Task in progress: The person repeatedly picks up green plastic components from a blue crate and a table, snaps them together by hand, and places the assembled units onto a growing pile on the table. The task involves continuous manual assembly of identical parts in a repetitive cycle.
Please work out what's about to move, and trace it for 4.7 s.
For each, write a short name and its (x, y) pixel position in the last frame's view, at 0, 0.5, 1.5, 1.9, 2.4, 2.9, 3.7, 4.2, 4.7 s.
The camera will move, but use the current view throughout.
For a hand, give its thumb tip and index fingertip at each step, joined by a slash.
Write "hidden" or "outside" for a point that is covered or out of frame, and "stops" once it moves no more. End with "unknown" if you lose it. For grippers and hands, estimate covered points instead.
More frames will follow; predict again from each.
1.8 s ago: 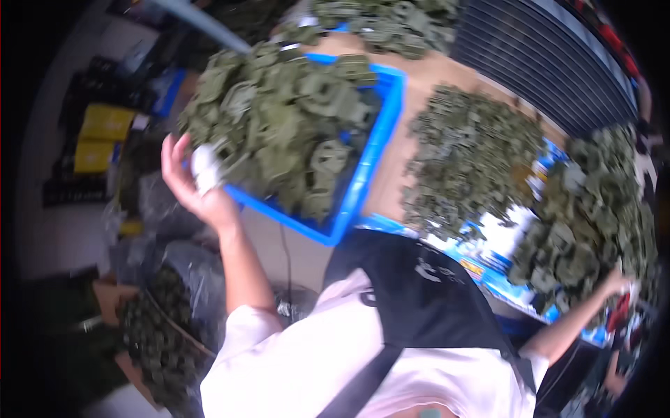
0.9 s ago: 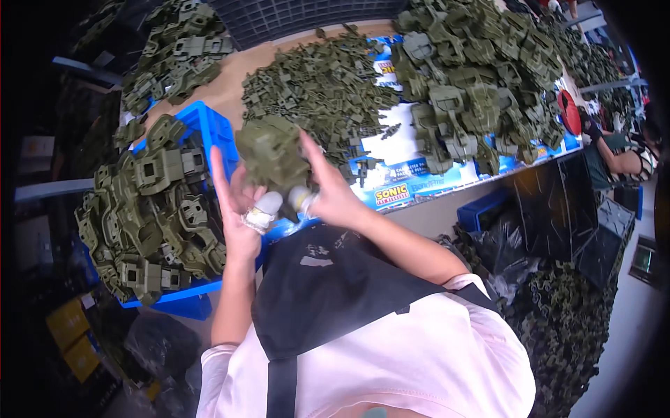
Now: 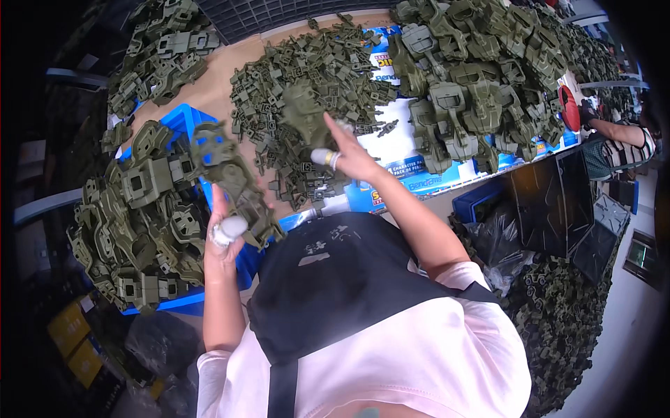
green plastic vehicle body half: (232, 183) (253, 196) (301, 223) (268, 200) (294, 204) (311, 217) (248, 193) (259, 185) (318, 206)
green plastic vehicle body half: (309, 115) (299, 126) (299, 126) (299, 126) (299, 126) (299, 126) (301, 118) (265, 170) (326, 204)
small green plastic insert: hidden (366, 172) (335, 190) hidden hidden hidden hidden hidden hidden
small green plastic insert: hidden hidden hidden hidden (365, 196) (329, 234) hidden hidden hidden
left hand: (213, 189)/(239, 171) (239, 184)/(259, 179) (317, 232)/(317, 194) (263, 181)/(273, 171) (281, 178)/(304, 182) (314, 185)/(320, 181) (240, 177)/(227, 159) (268, 174)/(243, 154) (327, 221)/(324, 164)
right hand: (325, 150)/(333, 112) (381, 183)/(374, 174) (362, 207)/(333, 196) (372, 172)/(364, 149) (374, 213)/(370, 200) (353, 244)/(336, 242) (320, 164)/(323, 122) (314, 215)/(308, 162) (350, 216)/(341, 179)

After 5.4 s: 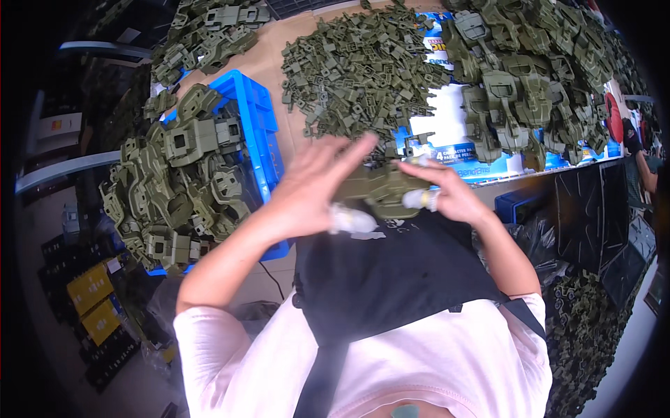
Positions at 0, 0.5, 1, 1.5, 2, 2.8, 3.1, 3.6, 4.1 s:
green plastic vehicle body half: (372, 190) (354, 197) (369, 163) (399, 177) (511, 93) hidden hidden hidden hidden
green plastic vehicle body half: (377, 184) (353, 193) (369, 154) (410, 174) (521, 91) hidden hidden hidden hidden
green plastic vehicle body half: hidden hidden hidden hidden hidden (114, 200) (105, 209) (229, 101) (387, 143)
green plastic vehicle body half: hidden hidden hidden hidden hidden (113, 199) (103, 209) (222, 93) (388, 132)
left hand: (356, 213)/(359, 139) (360, 226)/(350, 167) (361, 205)/(314, 129) (370, 212)/(359, 137) (402, 158)/(345, 62) (128, 206)/(97, 219) (116, 214)/(95, 225) (232, 127)/(210, 94) (337, 178)/(322, 131)
right hand: (410, 205)/(399, 167) (359, 226)/(340, 172) (394, 173)/(385, 110) (434, 194)/(423, 135) (540, 156)/(566, 132) (563, 88)/(575, 70) (538, 92)/(544, 66) (325, 136)/(332, 47) (403, 180)/(398, 123)

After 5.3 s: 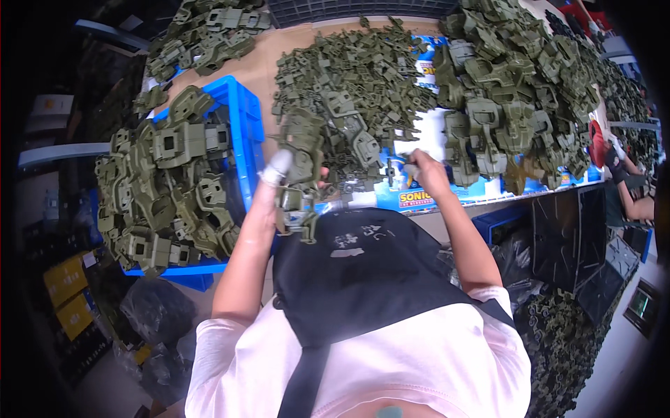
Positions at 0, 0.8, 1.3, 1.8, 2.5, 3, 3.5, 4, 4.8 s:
green plastic vehicle body half: (299, 176) (327, 205) (313, 189) (311, 187) (336, 207) (325, 192) (297, 158) (293, 159) (363, 212)
green plastic vehicle body half: (353, 127) (353, 127) (353, 127) (353, 127) (353, 127) (353, 127) (315, 148) (299, 151) (365, 208)
small green plastic insert: (402, 159) (363, 183) hidden hidden hidden hidden hidden hidden hidden
small green plastic insert: hidden hidden hidden (399, 157) (352, 221) hidden hidden hidden hidden
left hand: (283, 153)/(308, 149) (339, 209)/(348, 177) (305, 179)/(310, 161) (298, 157)/(322, 162) (341, 171)/(350, 170) (309, 169)/(321, 165) (301, 159)/(281, 135) (292, 158)/(280, 131) (346, 224)/(371, 193)
right hand: (414, 169)/(415, 159) (388, 199)/(367, 180) (394, 173)/(386, 156) (397, 173)/(398, 161) (379, 232)/(353, 227) (357, 222)/(338, 195) (340, 194)/(347, 147) (346, 190)/(336, 159) (382, 226)/(374, 194)

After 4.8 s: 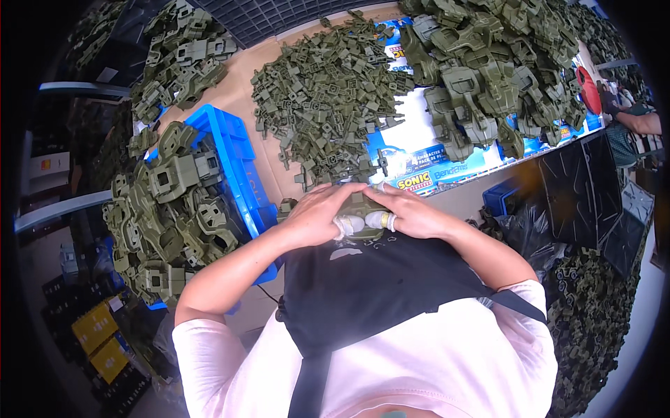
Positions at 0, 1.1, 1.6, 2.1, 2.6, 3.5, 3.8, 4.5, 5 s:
green plastic vehicle body half: (358, 207) (355, 183) (336, 206) (350, 153) (371, 177) (526, 104) (517, 104) (522, 171) (525, 159)
green plastic vehicle body half: (358, 203) (358, 176) (335, 202) (352, 146) (377, 173) (528, 102) (519, 102) (526, 170) (528, 158)
left hand: (343, 222)/(361, 187) (331, 213)/(313, 159) (333, 232)/(328, 179) (331, 215)/(252, 124) (326, 225)/(282, 130) (363, 169)/(363, 122) (407, 164)/(394, 126) (528, 119)/(547, 130) (533, 113)/(543, 126)
right hand: (381, 217)/(366, 187) (444, 162)/(441, 138) (349, 227)/(322, 174) (366, 171)/(379, 92) (412, 193)/(419, 133) (529, 135)/(540, 130) (525, 138)/(531, 134) (518, 192)/(533, 192) (524, 185)/(539, 175)

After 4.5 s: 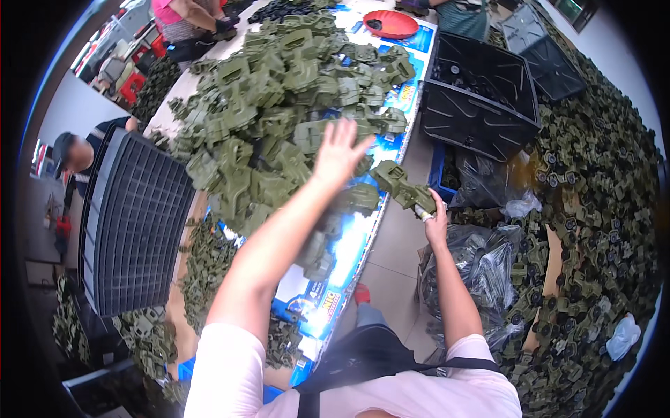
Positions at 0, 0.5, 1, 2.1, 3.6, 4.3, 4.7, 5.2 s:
green plastic vehicle body half: (403, 188) (392, 181) (361, 180) hidden hidden hidden hidden hidden
green plastic vehicle body half: (403, 186) (392, 179) (361, 178) hidden hidden hidden hidden hidden
green plastic vehicle body half: hidden hidden hidden hidden (252, 376) (248, 386) (264, 386) (270, 386)
green plastic vehicle body half: hidden hidden hidden hidden (245, 372) (223, 325) stops
small green plastic insert: hidden hidden hidden hidden hidden (298, 308) (312, 368) (267, 361)
assembled green plastic vehicle body: (322, 136) (329, 124) (326, 129) hidden hidden hidden hidden hidden
left hand: (351, 157)/(375, 141) (358, 134)/(380, 127) (364, 140)/(387, 128) outside (275, 381)/(228, 383) (228, 387)/(240, 369) (244, 381)/(253, 362) (270, 386)/(264, 361)
right hand: (418, 209)/(430, 190) (416, 199)/(417, 175) (380, 202)/(377, 172) (273, 319)/(263, 314) (280, 369)/(242, 349) (307, 309)/(296, 298) (323, 363)/(309, 362) (287, 358)/(269, 361)

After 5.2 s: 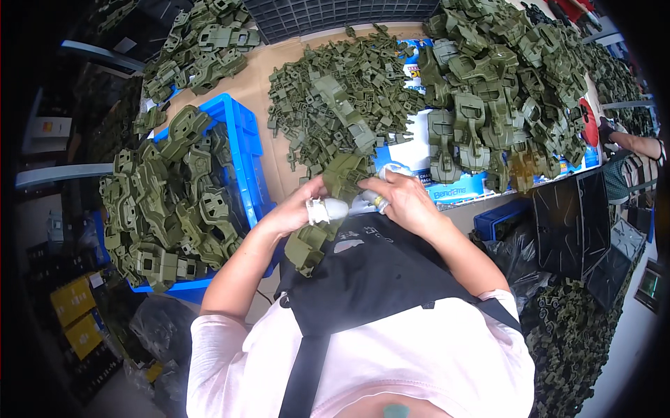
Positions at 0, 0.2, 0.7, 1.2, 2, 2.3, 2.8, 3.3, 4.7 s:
green plastic vehicle body half: (328, 207) (329, 209) (313, 182) (326, 202) (330, 200) (296, 173) (299, 160) (296, 163) (337, 198)
green plastic vehicle body half: (344, 111) (344, 111) (344, 111) (344, 111) (344, 111) (330, 115) (309, 147) (301, 154) (337, 191)
left hand: (340, 208)/(347, 180) (341, 214)/(348, 186) (305, 170)/(309, 157) (316, 171)/(342, 175) (322, 173)/(337, 175) (284, 160)/(287, 153) (309, 159)/(279, 138) (299, 166)/(275, 141) (318, 226)/(305, 171)
right hand: (385, 200)/(365, 185) (383, 197)/(364, 184) (395, 147)/(385, 133) (389, 215)/(374, 203) (365, 202)/(350, 196) (349, 148)/(356, 116) (338, 184)/(344, 145) (350, 187)/(344, 165) (405, 167)/(400, 140)

